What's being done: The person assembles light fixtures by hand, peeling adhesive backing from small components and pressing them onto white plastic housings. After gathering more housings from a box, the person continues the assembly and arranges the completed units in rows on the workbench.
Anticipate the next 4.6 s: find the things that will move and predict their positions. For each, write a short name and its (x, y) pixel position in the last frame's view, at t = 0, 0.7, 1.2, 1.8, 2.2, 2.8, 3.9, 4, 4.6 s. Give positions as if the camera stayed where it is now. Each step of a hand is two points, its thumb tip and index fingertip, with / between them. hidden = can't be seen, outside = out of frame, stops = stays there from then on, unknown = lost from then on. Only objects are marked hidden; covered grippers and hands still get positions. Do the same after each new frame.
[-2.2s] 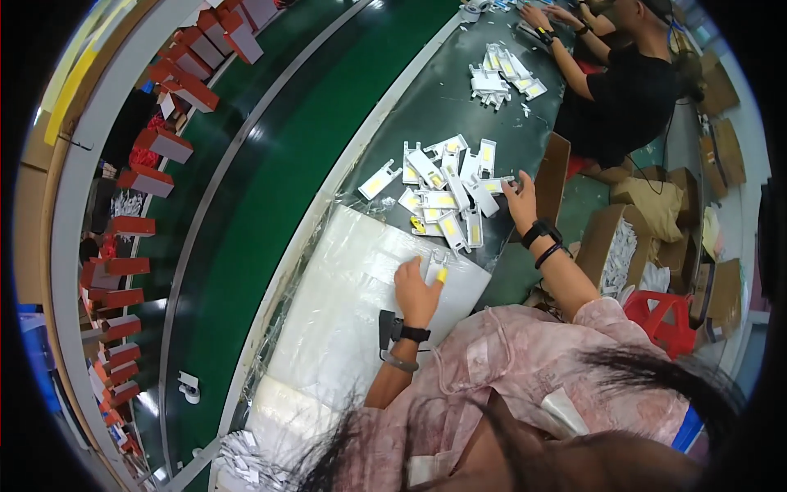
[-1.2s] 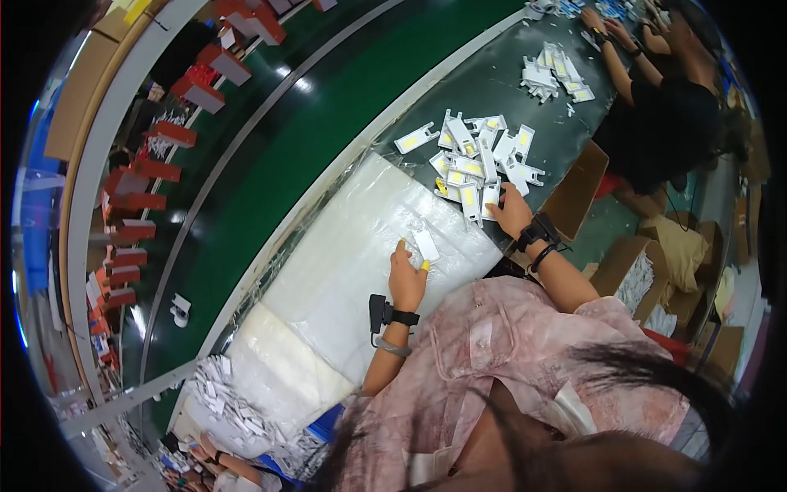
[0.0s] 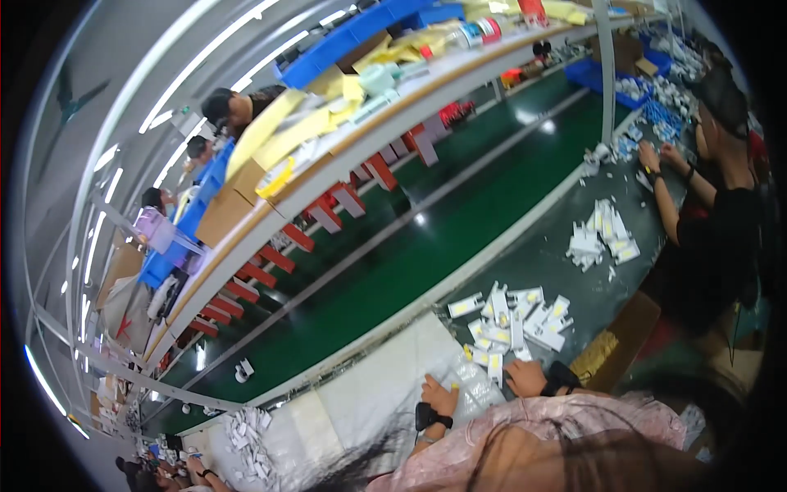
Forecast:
left hand: (457, 387)/(426, 378) (474, 391)/(457, 384) (448, 384)/(440, 375) (441, 379)/(434, 371) (443, 380)/(438, 374) (439, 382)/(437, 376) (429, 391)/(428, 383) stops
right hand: (508, 383)/(505, 370) (348, 135)/(350, 129) (381, 84)/(377, 84) (346, 93)/(361, 85) (349, 89)/(353, 88) (364, 95)/(367, 81) (430, 359)/(432, 351) (438, 369)/(438, 363) (445, 392)/(444, 388)

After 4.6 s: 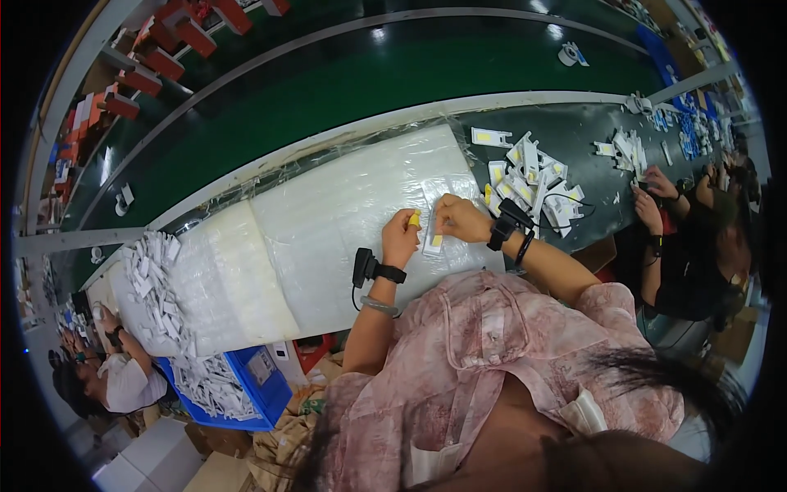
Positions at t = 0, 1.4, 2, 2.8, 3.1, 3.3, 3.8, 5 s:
white housing with yellow strip: (433, 240) hidden hidden (447, 231) stops
white housing with yellow strip: hidden (554, 221) (544, 224) (552, 234) (552, 234) (552, 234) (567, 235) (674, 204)
left hand: (414, 225)/(416, 213) (442, 212)/(442, 191) (512, 175)/(514, 172) (423, 223)/(418, 224) (482, 256)/(486, 242) (482, 257)/(493, 240) (503, 265)/(511, 251) (494, 252)/(497, 224)
right hand: (440, 233)/(442, 228) (551, 234)/(561, 214) (552, 233)/(556, 219) (553, 262)/(559, 258) (547, 278)/(543, 284) (560, 294)/(564, 296) (553, 247)/(552, 229) (552, 242)/(554, 230)

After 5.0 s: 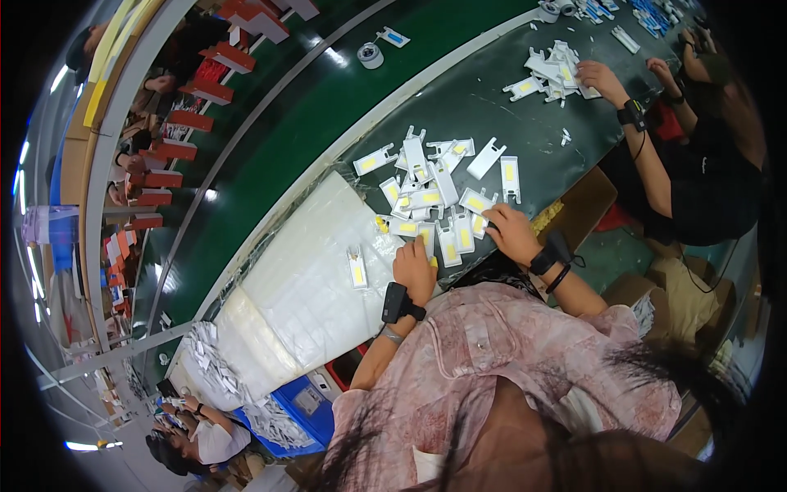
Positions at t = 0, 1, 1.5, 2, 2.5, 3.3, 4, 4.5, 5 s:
white housing with yellow strip: (510, 178) (510, 178) (510, 178) (519, 159) (522, 185) (518, 202) stops
white housing with yellow strip: (486, 159) (486, 159) (486, 159) (486, 159) (486, 159) (484, 158) (546, 173) (561, 179) (540, 189)
white housing with yellow strip: (477, 203) (481, 205) (481, 220) (485, 209) stops
white housing with yellow strip: hidden hidden hidden hidden (445, 169) (501, 206) stops
left hand: (431, 263)/(419, 237) (460, 271)/(462, 244) (471, 256)/(473, 234) (463, 223)/(455, 199) (439, 188)/(435, 178) (411, 267)/(422, 249) (401, 237)/(395, 213) (398, 244)/(388, 222) (397, 253)/(381, 242)
right hand: (492, 229)/(488, 216) (495, 221)/(487, 204) (497, 235)/(489, 218) (525, 197)/(524, 176) (529, 185)/(536, 172) (511, 162)/(495, 147) (562, 168)/(562, 176) (564, 164)/(568, 168) (530, 170)/(533, 156)

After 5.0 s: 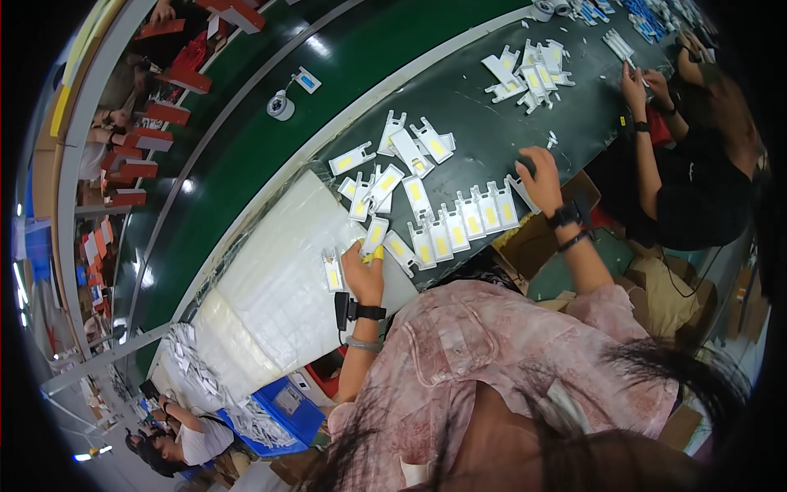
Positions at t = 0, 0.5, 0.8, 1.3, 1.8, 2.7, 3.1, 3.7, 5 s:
white housing with yellow strip: (332, 269) (332, 269) (332, 269) (332, 269) (332, 269) (332, 269) (332, 269) (332, 265) (390, 254)
white housing with yellow strip: (375, 235) (396, 231) (400, 231) (410, 231) (461, 239) (538, 166) (523, 175) stops
left hand: (376, 253)/(359, 242) (396, 246)/(387, 234) (402, 245)/(392, 232) (409, 247)/(395, 233) (447, 256)/(439, 226) (363, 361)/(358, 366) (354, 333)/(351, 335) (340, 280)/(318, 264) (398, 272)/(381, 237)
right hand: (515, 172)/(518, 159) (508, 206)/(517, 188) (515, 208)/(520, 188) (514, 212)/(519, 193) (466, 235)/(458, 222) (549, 174)/(547, 167) (535, 196)/(534, 185) (529, 196)/(534, 176) (500, 256)/(508, 252)

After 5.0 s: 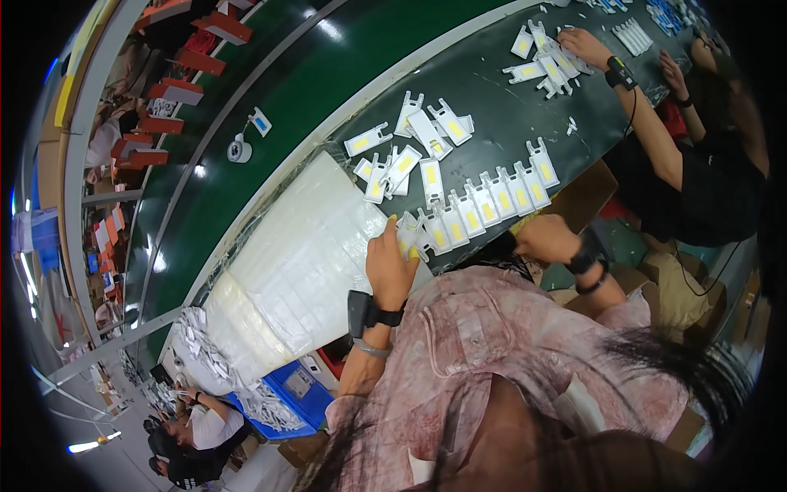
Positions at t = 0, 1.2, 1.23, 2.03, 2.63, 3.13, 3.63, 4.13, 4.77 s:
white housing with yellow strip: (451, 123) (452, 109) (449, 107) (460, 109) (487, 112) (502, 108) (492, 110) stops
white housing with yellow strip: (428, 133) (428, 133) (428, 133) (445, 140) (463, 147) (504, 148) (504, 148) (507, 144) (506, 102)
white housing with yellow strip: hidden hidden hidden (438, 126) (443, 129) (456, 142) (449, 132) stops
white housing with yellow strip: (432, 181) (432, 181) (432, 181) (432, 181) (432, 181) (428, 164) (425, 148) (422, 133) (438, 145)
left hand: (414, 255)/(398, 218) (406, 137)/(410, 121) (402, 136)/(405, 119) (441, 146)/(436, 135) (444, 144)/(446, 135) (467, 163)/(464, 169) (452, 150)/(441, 131) (433, 163)/(421, 138) (423, 157)/(428, 136)
right hand: (519, 242)/(527, 239) (460, 134)/(460, 112) (461, 134)/(460, 112) (463, 144)/(464, 132) (473, 141)/(472, 126) (519, 109)/(523, 98) (497, 125)/(499, 110) (519, 135)/(528, 127) (513, 94)/(509, 83)

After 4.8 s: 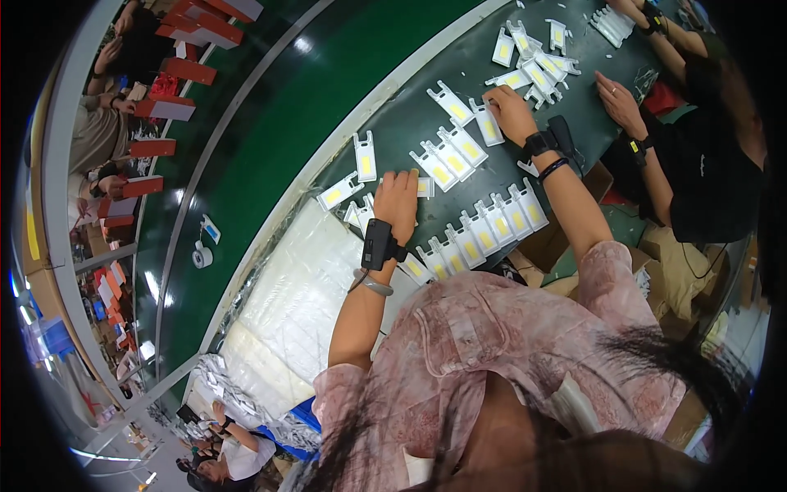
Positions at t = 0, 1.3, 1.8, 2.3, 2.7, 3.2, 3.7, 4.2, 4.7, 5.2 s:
round white lamp base wired to blue-strip housing: (204, 250) (204, 250) (204, 250) (204, 250) (204, 250) (192, 277) (213, 331) (269, 368) (286, 360) (296, 343)
left hand: (406, 195)/(409, 172) (460, 192)/(456, 168) (361, 220)/(352, 202) (291, 312)/(276, 307) (285, 335)/(269, 332) (290, 337)/(276, 332) (277, 340)/(262, 337) (270, 364)/(254, 347) (266, 361)/(279, 352) (276, 350)/(282, 336)
right hand: (492, 107)/(487, 96) (502, 136)/(500, 121) (504, 126)/(500, 118) (356, 188)/(347, 184) (238, 269)/(234, 260) (194, 247)/(200, 235) (209, 307)/(211, 308) (257, 379)/(251, 371) (278, 351)/(279, 348) (285, 354)/(280, 353)

